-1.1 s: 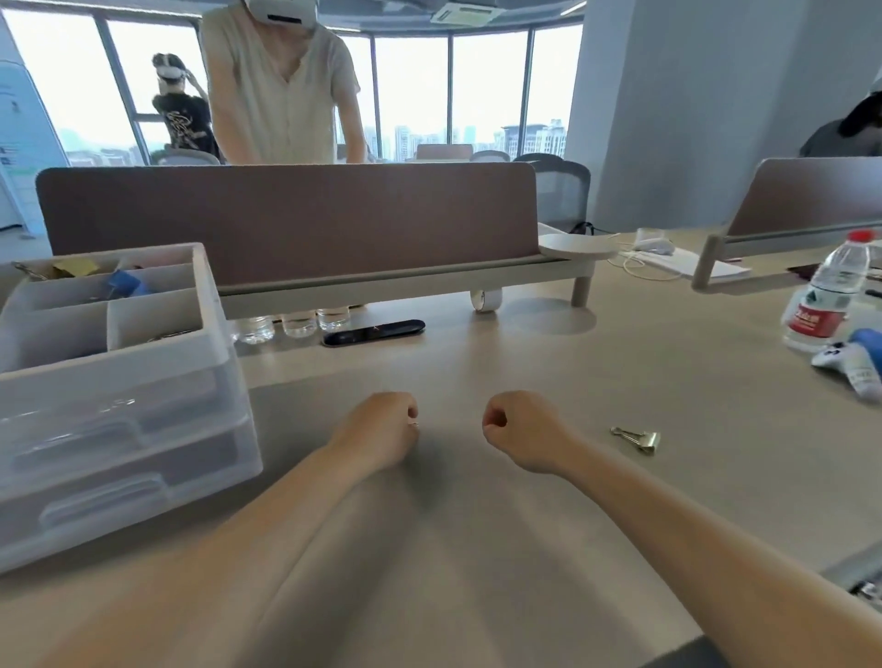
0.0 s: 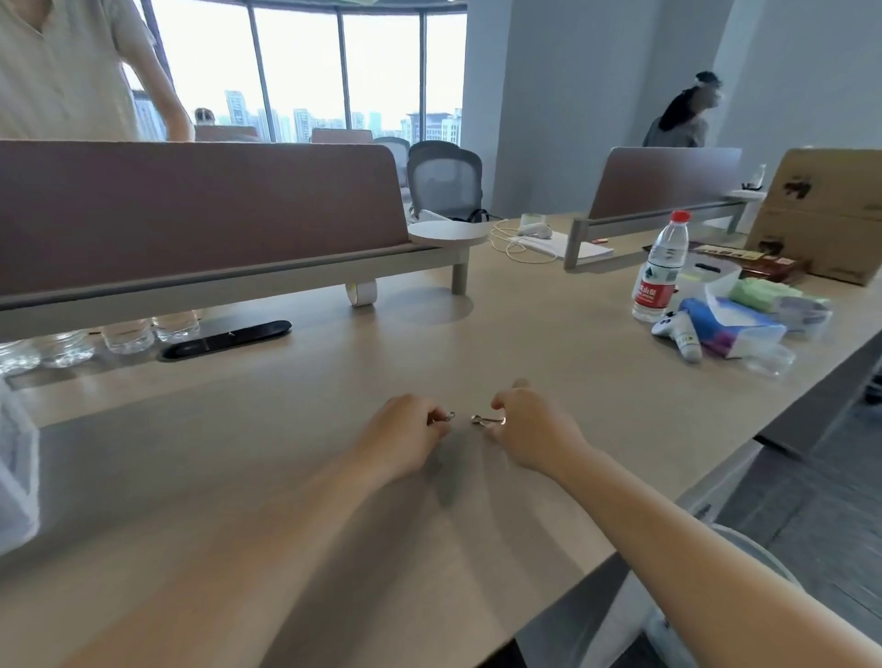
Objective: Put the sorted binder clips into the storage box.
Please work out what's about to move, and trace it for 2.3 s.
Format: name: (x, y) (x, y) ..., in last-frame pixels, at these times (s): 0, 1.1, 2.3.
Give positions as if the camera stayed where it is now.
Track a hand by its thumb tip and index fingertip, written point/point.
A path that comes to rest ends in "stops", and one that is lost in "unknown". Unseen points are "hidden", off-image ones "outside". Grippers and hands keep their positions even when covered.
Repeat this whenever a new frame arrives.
gold binder clip: (489, 420) (222, 407) outside
small binder clip: (442, 416) (204, 407) hidden
left hand: (448, 418)/(447, 428) (205, 408)/(212, 426) outside
right hand: (487, 419)/(495, 406) (260, 416)/(265, 413) outside

